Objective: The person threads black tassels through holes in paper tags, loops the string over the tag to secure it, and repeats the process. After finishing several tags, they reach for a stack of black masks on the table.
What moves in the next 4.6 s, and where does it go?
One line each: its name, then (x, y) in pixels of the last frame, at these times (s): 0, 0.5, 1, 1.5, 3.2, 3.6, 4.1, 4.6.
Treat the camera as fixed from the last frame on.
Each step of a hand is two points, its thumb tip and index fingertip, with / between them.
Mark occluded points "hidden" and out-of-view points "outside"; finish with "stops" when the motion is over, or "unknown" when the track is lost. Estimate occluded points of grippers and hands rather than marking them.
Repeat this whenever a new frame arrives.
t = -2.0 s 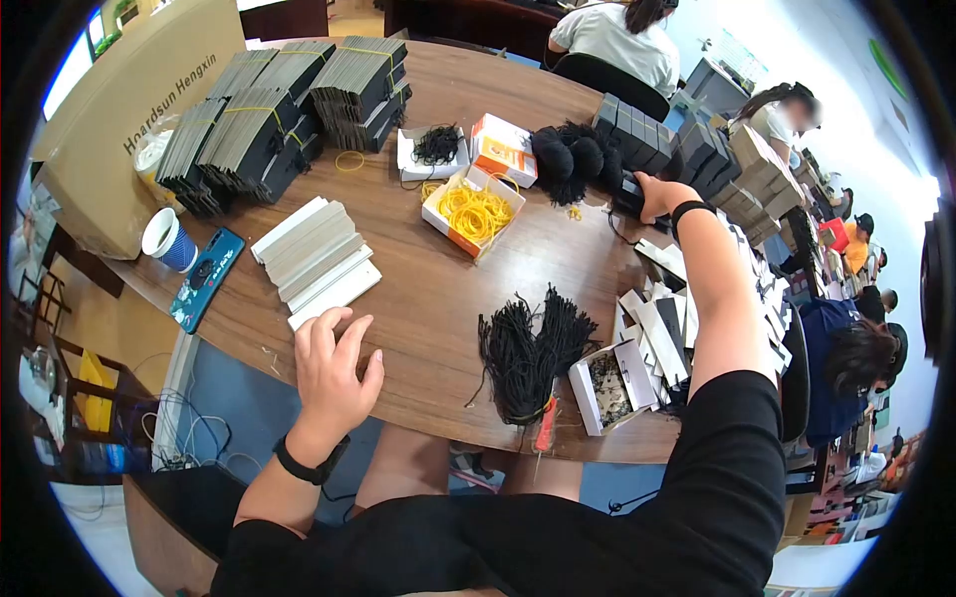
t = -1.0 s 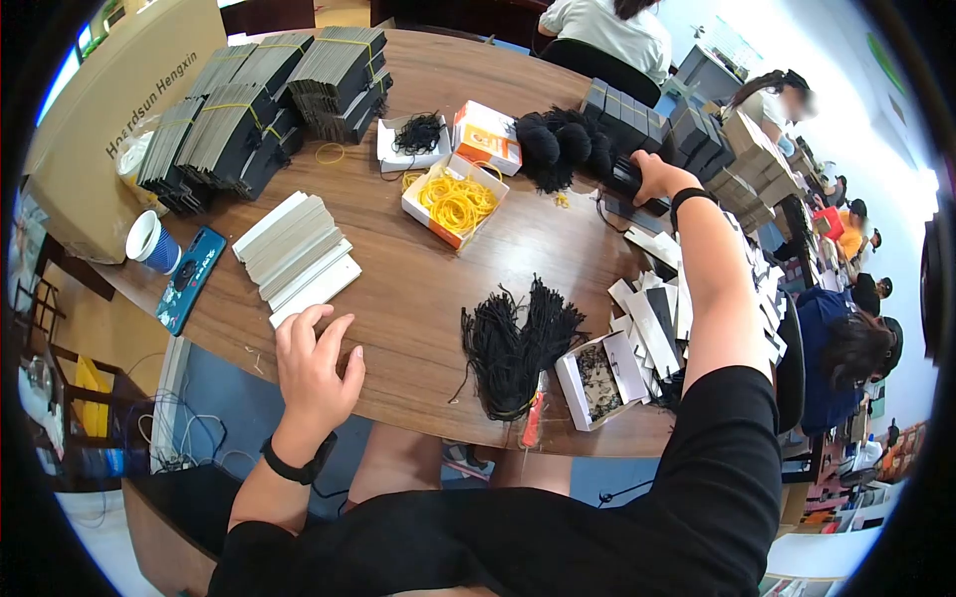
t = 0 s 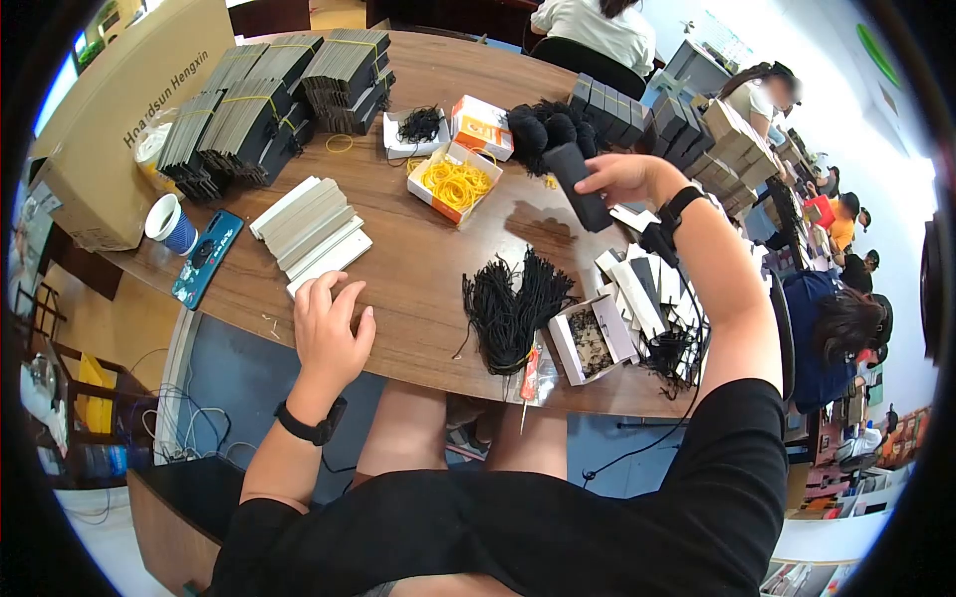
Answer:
stack of black tags: (577, 187) (546, 208) (559, 206) (547, 206) stops
narrow black tag: hidden (626, 200) (626, 200) (603, 192) (504, 234) (517, 224) (514, 232) hidden
right hand: (577, 186)/(565, 182) (544, 235)/(560, 183) (548, 214)/(575, 175) (621, 198)/(623, 194) (526, 246)/(548, 227) (546, 227)/(558, 215) (539, 240)/(552, 227) (565, 226)/(574, 204)

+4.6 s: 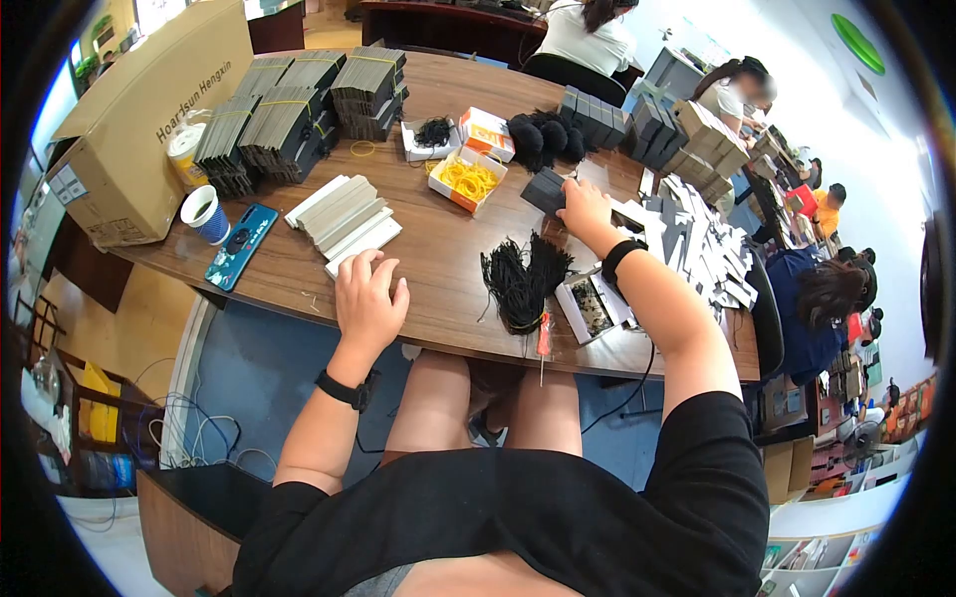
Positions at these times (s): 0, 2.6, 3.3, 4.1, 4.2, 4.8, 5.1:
stack of black tags: (547, 193) (544, 189) (667, 240) (524, 464) (511, 464) (541, 405) (543, 403)
left hand: (400, 282)/(394, 263) (400, 283)/(393, 265) (401, 283)/(396, 264) (533, 412)/(536, 401) (519, 403)/(523, 404) (530, 406)/(530, 373) (529, 402)/(530, 373)
right hand: (562, 213)/(568, 195) (560, 206)/(562, 193) (645, 246)/(660, 224) (496, 452)/(507, 416) (484, 458)/(494, 422) (511, 420)/(514, 411) (509, 412)/(512, 399)

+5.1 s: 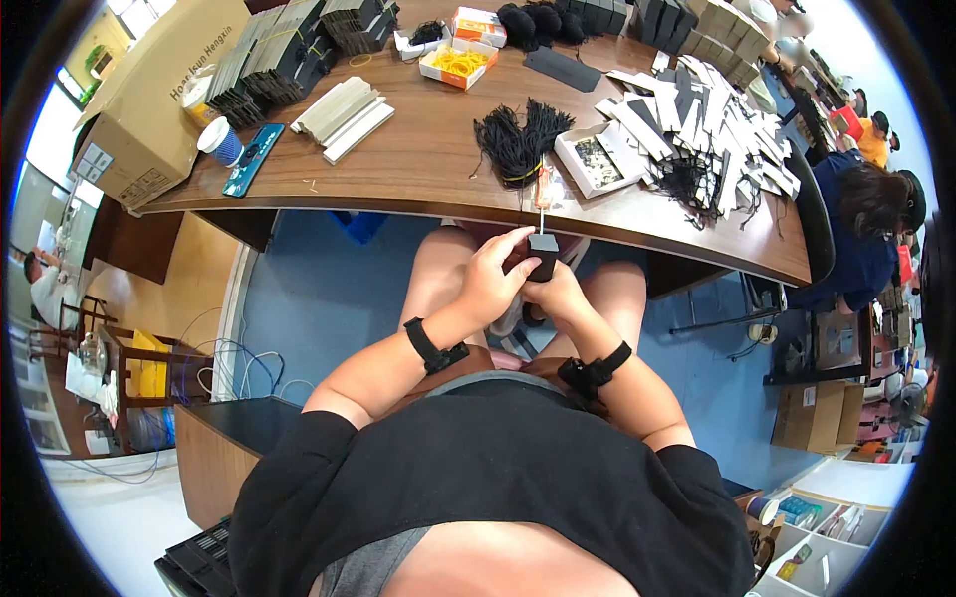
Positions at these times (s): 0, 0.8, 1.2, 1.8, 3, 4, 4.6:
stack of black tags: (541, 257) (537, 251) (539, 247) (540, 230) (542, 221) stops
light grey paper tag: hidden hidden hidden hidden (318, 137) (535, 267) (539, 253)
left hand: (531, 263)/(529, 229) (531, 250)/(535, 228) (534, 253)/(542, 232) (532, 247)/(541, 224) (348, 155)/(339, 148) (510, 280)/(514, 272) (529, 242)/(522, 242)
right hand: (515, 282)/(519, 269) (509, 282)/(510, 273) (515, 287)/(509, 278) (506, 266)/(505, 258) (626, 233)/(621, 224) (537, 269)/(541, 266) (563, 223)/(566, 223)

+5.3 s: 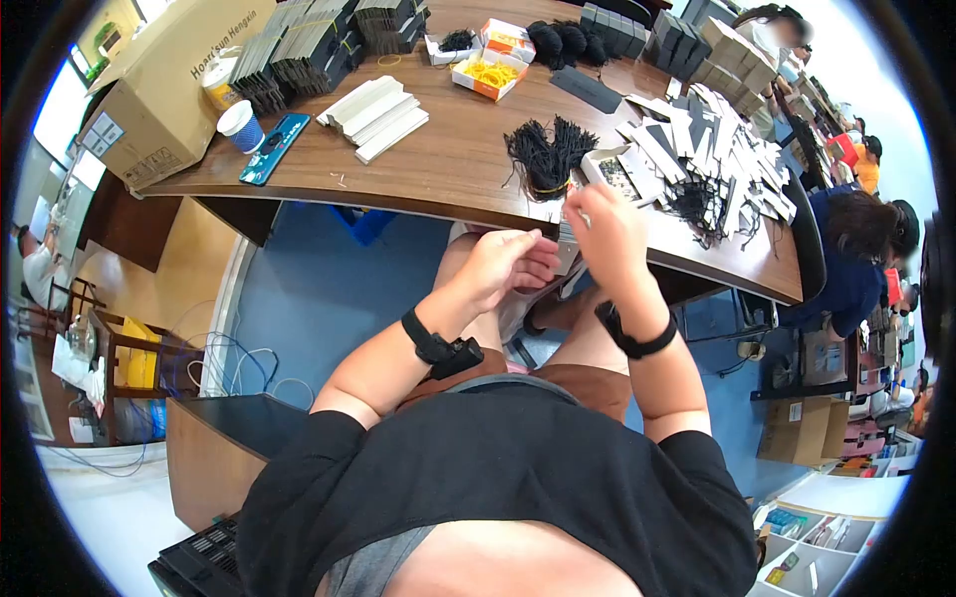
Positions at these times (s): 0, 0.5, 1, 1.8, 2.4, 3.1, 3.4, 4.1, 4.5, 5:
black tassel string: (565, 201) (545, 222) (575, 257) (586, 261) (575, 226) (570, 228) (576, 238) (584, 249) (572, 248) (578, 255)
left hand: (535, 232)/(552, 251) (554, 223)/(567, 237) (577, 263)/(585, 285) (586, 264)/(599, 274) (573, 236)/(578, 246) (567, 239)/(572, 240) (570, 252)/(576, 248) (573, 258)/(580, 254) (567, 254)/(574, 259) (569, 269)/(571, 280)
right hand: (569, 210)/(575, 210) (539, 313)/(545, 312) (584, 247)/(570, 248) (589, 265)/(578, 255) (623, 192)/(624, 190) (617, 230)/(616, 225) (614, 248)/(614, 228) (599, 257)/(597, 237) (581, 259)/(577, 249) (598, 247)/(588, 235)

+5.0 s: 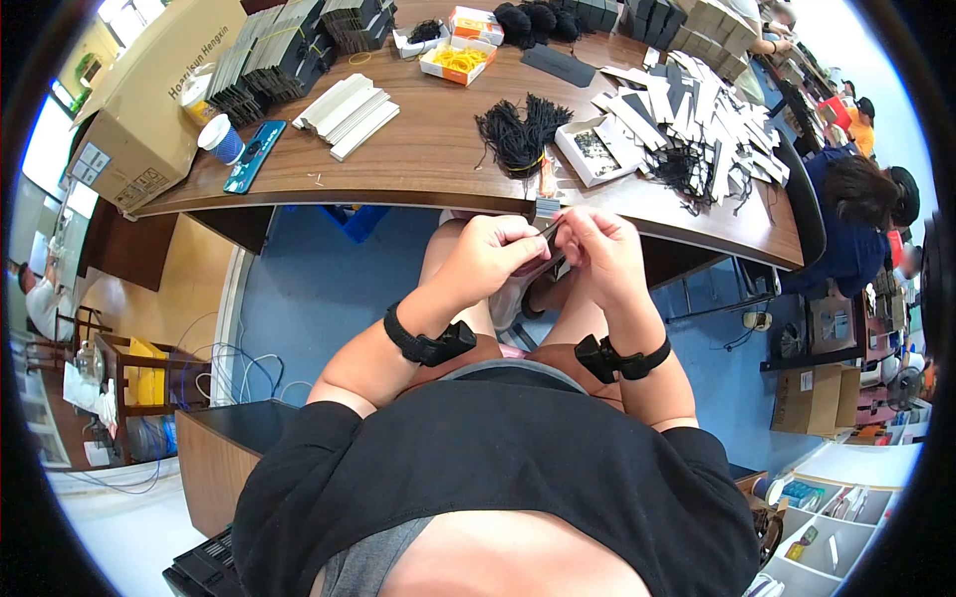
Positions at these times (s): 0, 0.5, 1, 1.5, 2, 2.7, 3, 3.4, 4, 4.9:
black tassel string: (550, 228) (547, 241) (546, 246) (550, 247) (543, 259) (545, 268) (544, 264) (549, 262) (552, 250) (564, 258)
left hand: (541, 244)/(545, 254) (538, 248)/(541, 267) (531, 240)/(527, 248) (531, 228)/(535, 242) (550, 269)/(552, 263) (543, 274)/(546, 272) (545, 267)/(547, 264) (545, 261)/(542, 262) (540, 249)/(544, 252) (552, 263)/(556, 259)
right hand: (570, 219)/(560, 208) (568, 246)/(565, 229) (562, 256)/(564, 250) (561, 265)/(564, 260) (561, 264)/(563, 259) (562, 265)/(557, 277) (558, 264)/(552, 276) (553, 268)/(555, 260) (560, 264)/(561, 252) (588, 260)/(580, 266)

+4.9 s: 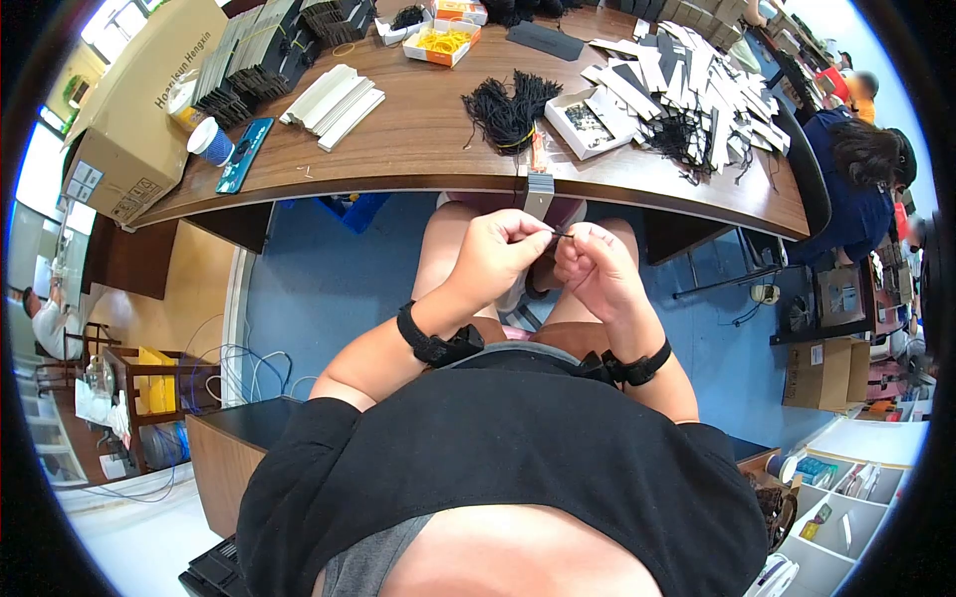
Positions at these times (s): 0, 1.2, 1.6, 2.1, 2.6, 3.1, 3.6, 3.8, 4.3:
left hand: (546, 239)/(550, 234) (549, 235)/(554, 234) (545, 233)/(553, 238) (542, 234)/(543, 238) (542, 226)/(545, 226) (547, 233)/(549, 231) (546, 231)/(547, 230) (546, 234)/(550, 233) (528, 225)/(528, 223)
right hand: (583, 233)/(575, 240) (569, 232)/(563, 222) (571, 240)/(572, 233) (575, 245)/(577, 243) (564, 248)/(570, 226) (571, 243)/(574, 236) (582, 233)/(583, 213) (556, 246)/(555, 225) (574, 237)/(573, 220)

